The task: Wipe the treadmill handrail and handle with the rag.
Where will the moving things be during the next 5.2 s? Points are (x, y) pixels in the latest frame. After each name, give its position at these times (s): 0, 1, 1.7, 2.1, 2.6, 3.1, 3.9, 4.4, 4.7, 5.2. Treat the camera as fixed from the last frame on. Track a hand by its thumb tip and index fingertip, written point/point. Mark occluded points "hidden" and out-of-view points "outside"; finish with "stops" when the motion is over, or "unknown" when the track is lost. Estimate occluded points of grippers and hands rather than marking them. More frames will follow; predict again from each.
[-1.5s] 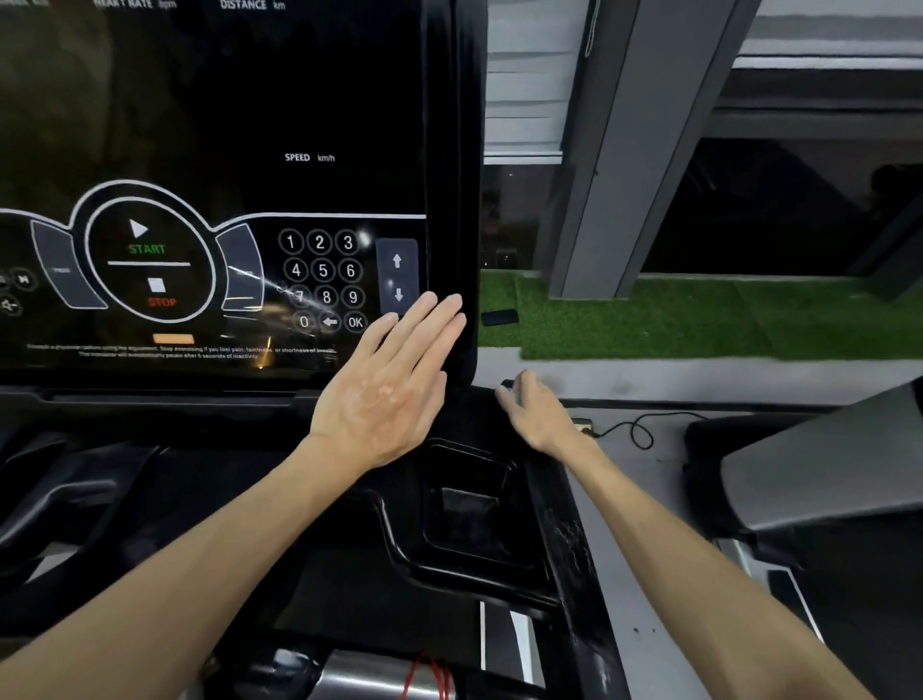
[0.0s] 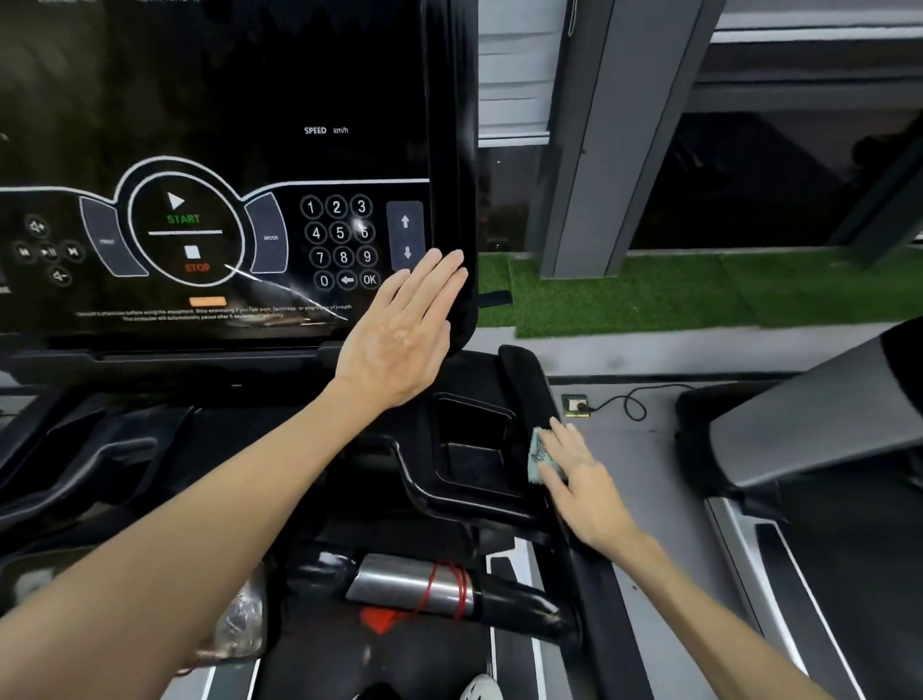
green cleaning rag: (541, 456) (556, 493) (568, 527) (554, 490) (565, 538) (518, 593) (513, 617) (514, 624) (470, 601) (468, 597)
left hand: (438, 320)/(451, 264) (436, 322)/(448, 265) (414, 353)/(410, 292) (413, 358)/(411, 297) (373, 423)/(385, 377) (294, 549)/(304, 482) (291, 590)/(263, 522) (281, 594)/(265, 525) (279, 589)/(268, 521) (281, 588)/(271, 518)
right hand: (544, 459)/(540, 424) (560, 500)/(557, 459) (574, 537)/(567, 492) (562, 501)/(557, 459) (571, 548)/(576, 517) (511, 597)/(530, 556) (528, 657)/(521, 581) (539, 664)/(521, 583) (481, 639)/(482, 563) (477, 634)/(482, 561)

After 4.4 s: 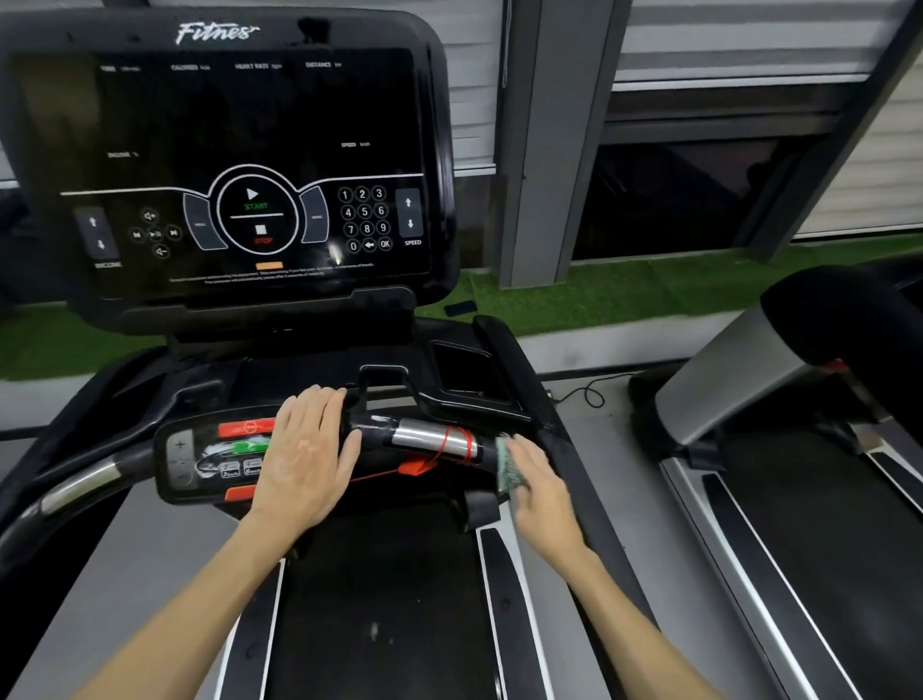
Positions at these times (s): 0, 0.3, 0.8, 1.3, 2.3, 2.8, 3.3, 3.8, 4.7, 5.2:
green cleaning rag: (506, 466) (475, 450) (473, 449) (472, 452) (369, 432) (378, 443) (405, 424) (383, 420) (410, 439) (417, 435)
left hand: (354, 430)/(333, 400) (351, 431)/(335, 399) (351, 433)/(336, 397) (351, 434)/(338, 396) (363, 474)/(337, 390) (359, 494)/(334, 400) (359, 491)/(336, 397) (363, 464)/(337, 379) (360, 490)/(337, 399) (360, 492)/(336, 401)
right hand: (525, 491)/(508, 437) (485, 475)/(481, 423) (481, 473)/(480, 424) (478, 475)/(475, 422) (386, 447)/(372, 395) (403, 458)/(375, 413) (410, 427)/(399, 398) (383, 416)/(368, 391) (421, 449)/(405, 409) (431, 452)/(414, 413)

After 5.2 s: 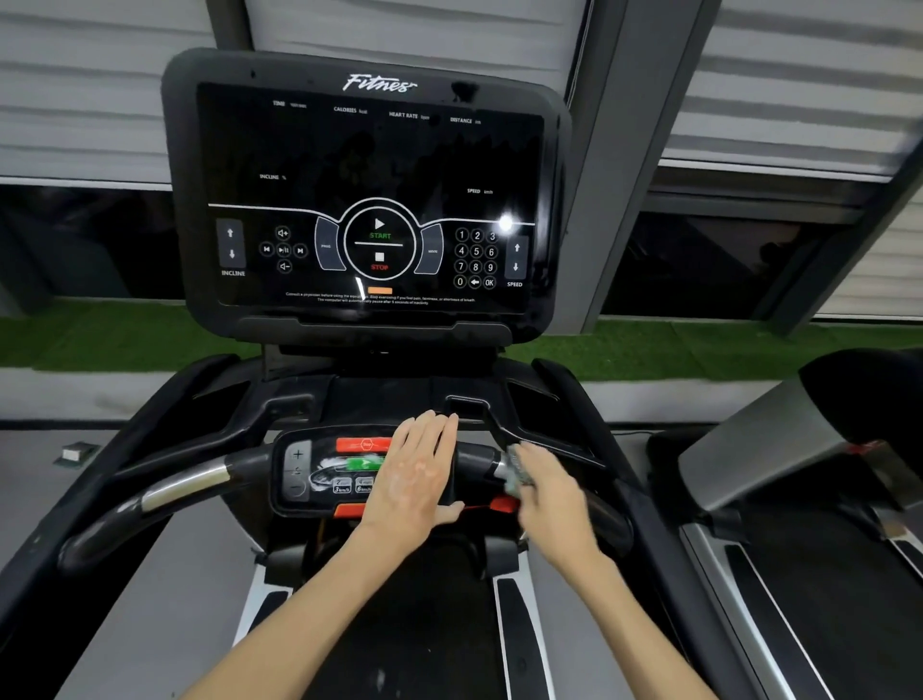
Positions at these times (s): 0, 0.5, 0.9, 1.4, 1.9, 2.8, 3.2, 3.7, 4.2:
green cleaning rag: (515, 471) (540, 476) (583, 499) (600, 512) (586, 515) (595, 522) (558, 459) (486, 433) (400, 466)
left hand: (456, 523)/(439, 428) (456, 526)/(439, 430) (456, 526)/(439, 431) (452, 521)/(439, 429) (450, 520)/(437, 427) (444, 518)/(436, 425) (464, 513)/(440, 418) (500, 438)/(477, 403) (390, 438)/(377, 417)
right hand: (529, 490)/(512, 449) (552, 489)/(534, 451) (594, 514)/(576, 473) (608, 542)/(601, 489) (600, 546)/(595, 485) (614, 531)/(592, 481) (562, 459)/(545, 438) (483, 388)/(484, 388) (390, 469)/(396, 418)

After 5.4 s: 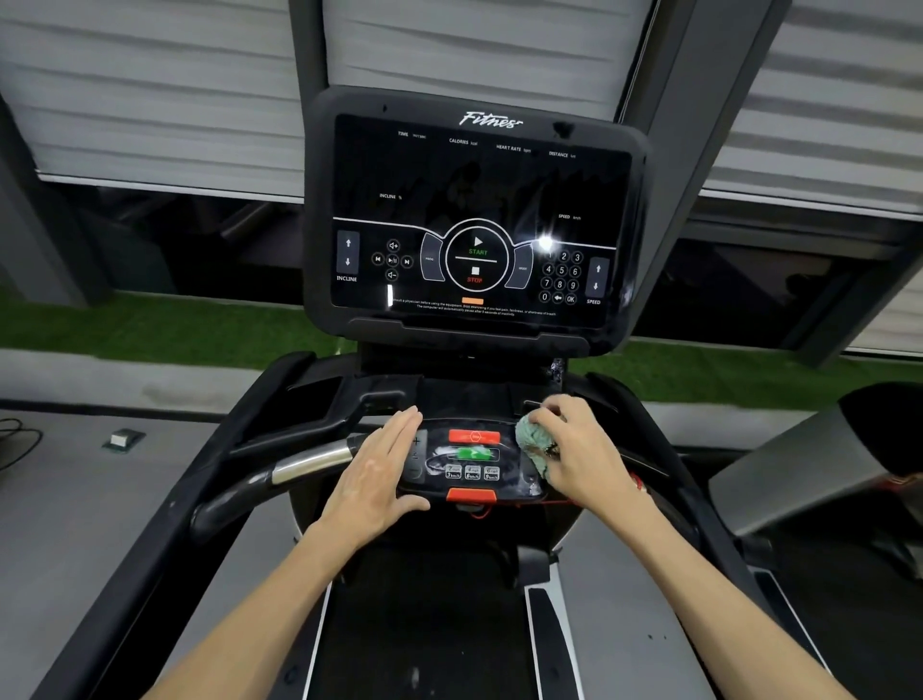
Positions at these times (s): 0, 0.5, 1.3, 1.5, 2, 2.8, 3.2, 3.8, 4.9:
green cleaning rag: (535, 439) (541, 479) (535, 454) (529, 498) (524, 499) (510, 452) (502, 428) (477, 489) (457, 435)
right hand: (543, 460)/(535, 425) (549, 509)/(534, 470) (555, 488)/(537, 452) (552, 539)/(526, 498) (540, 536)/(521, 498) (517, 477)/(508, 449) (510, 451)/(502, 418) (484, 512)/(474, 477) (466, 445)/(453, 425)

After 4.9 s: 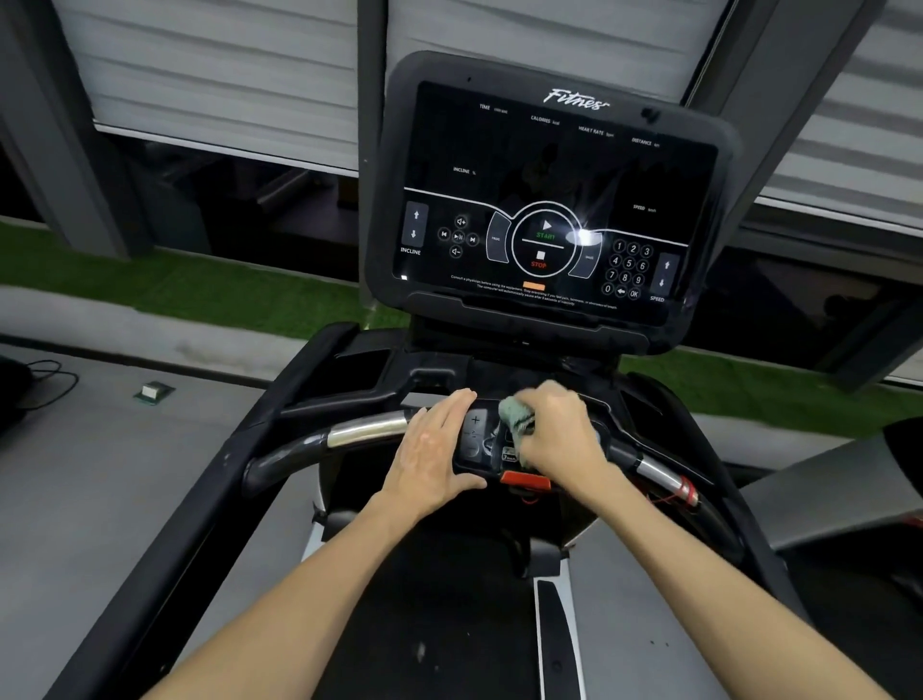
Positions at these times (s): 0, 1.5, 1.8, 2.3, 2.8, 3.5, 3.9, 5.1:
green cleaning rag: (516, 419) (465, 450) (469, 411) (474, 448) (470, 402) (551, 409) (485, 399) (529, 411)
left hand: (486, 480)/(468, 387) (466, 484)/(447, 395) stops
right hand: (525, 429)/(513, 408) (497, 479)/(465, 443) (497, 439)/(465, 406) (488, 465)/(463, 431) (491, 417)/(468, 386) (570, 435)/(550, 408) (506, 421)/(479, 401) (551, 439)/(523, 420)

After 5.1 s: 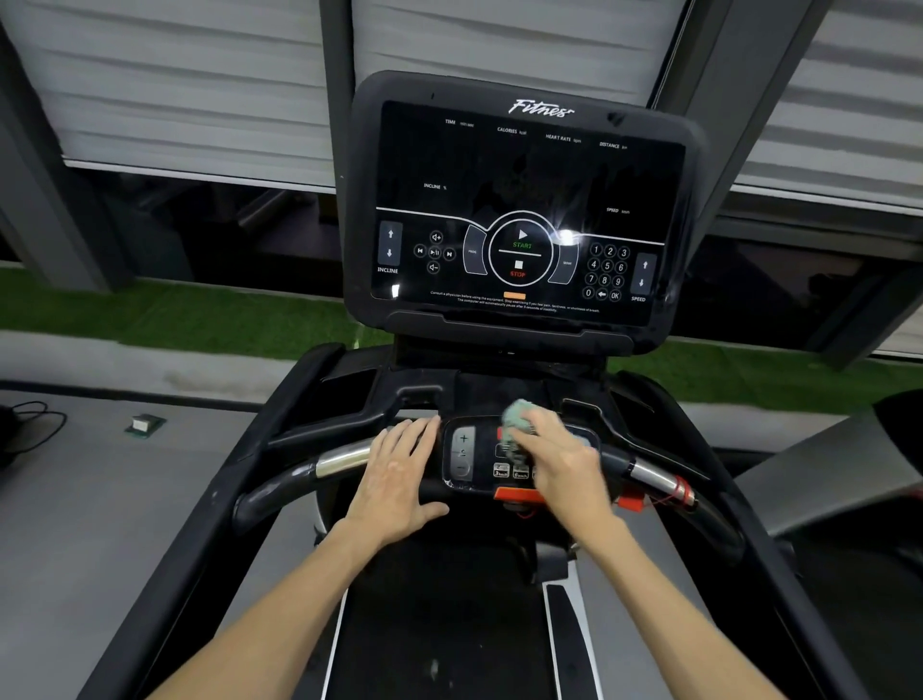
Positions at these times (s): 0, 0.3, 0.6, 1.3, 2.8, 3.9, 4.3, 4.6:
green cleaning rag: (518, 424) (552, 442) (448, 456) (453, 477) (526, 479) (582, 451) (565, 478) (463, 449)
left hand: (453, 501)/(432, 409) (457, 501)/(432, 407) (452, 501)/(434, 409) (442, 501)/(431, 413) (442, 500)/(429, 410) (438, 513)/(429, 417) (446, 502)/(431, 410) (440, 506)/(432, 415)
right hand: (541, 451)/(512, 434) (577, 468)/(550, 448) (462, 478)/(435, 460) (470, 508)/(443, 486) (558, 517)/(522, 486) (602, 486)/(574, 452) (574, 514)/(554, 479) (478, 484)/(447, 448)

